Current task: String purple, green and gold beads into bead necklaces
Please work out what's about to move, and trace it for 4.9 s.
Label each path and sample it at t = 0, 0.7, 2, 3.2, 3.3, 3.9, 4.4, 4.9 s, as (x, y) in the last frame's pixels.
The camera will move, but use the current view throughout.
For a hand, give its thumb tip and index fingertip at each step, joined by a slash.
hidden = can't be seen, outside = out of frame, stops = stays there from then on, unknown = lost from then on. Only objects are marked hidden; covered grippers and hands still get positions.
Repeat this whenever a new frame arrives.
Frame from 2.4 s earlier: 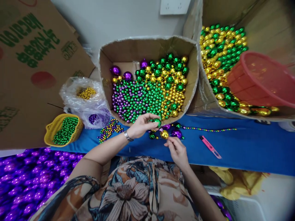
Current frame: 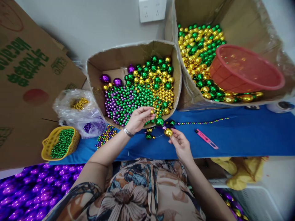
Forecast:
partly strung bead necklace: (171, 123) (171, 123) (162, 125) (161, 127) (162, 128) (164, 129) (162, 127) (162, 127)
long beading needle: (171, 136) (169, 145) (232, 125) (270, 120) (276, 122) (263, 117) (202, 114) (154, 121)
large green bead: (159, 122) (164, 138) (190, 146) hidden hidden hidden (146, 143) (146, 143)
large gold bead: (168, 133) (167, 142) (181, 140) hidden hidden hidden (133, 148) (133, 148)
small gold bead: (153, 112) hidden (193, 148) (167, 144) (164, 145) (153, 141) stops
large purple bead: (118, 82) (118, 82) (118, 82) (118, 82) (118, 82) (118, 82) (118, 82) (136, 102)
left hand: (152, 111)/(153, 109) (164, 134)/(163, 134) (174, 146)/(176, 137) (162, 147)/(166, 142) (160, 146)/(163, 142) (149, 148)/(153, 140) (122, 84)/(117, 77) (135, 100)/(137, 93)
right hand: (172, 136)/(171, 130) (169, 145)/(168, 139) (212, 143)/(205, 139) (248, 131)/(243, 131) (253, 130)/(248, 129) (248, 121)/(243, 122) (195, 128)/(191, 126) (163, 134)/(158, 130)

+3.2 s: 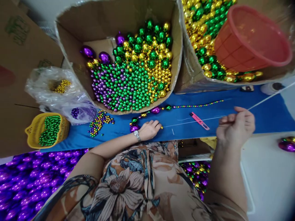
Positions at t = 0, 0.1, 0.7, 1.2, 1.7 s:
long beading needle: (270, 98) (274, 99) (264, 94) (201, 93) (149, 104)
small gold bead: (162, 127) (159, 128) (148, 125) stops
large purple bead: (105, 58) (105, 58) (105, 58) (105, 58) (128, 81)
left hand: (157, 129)/(161, 125) (155, 129)/(159, 126) (145, 132)/(148, 124) (110, 59)/(103, 50) (126, 78)/(128, 70)
right hand: (244, 110)/(239, 110) (249, 109)/(244, 108) (246, 100)/(241, 101) (192, 109)/(188, 107) (159, 117)/(153, 113)

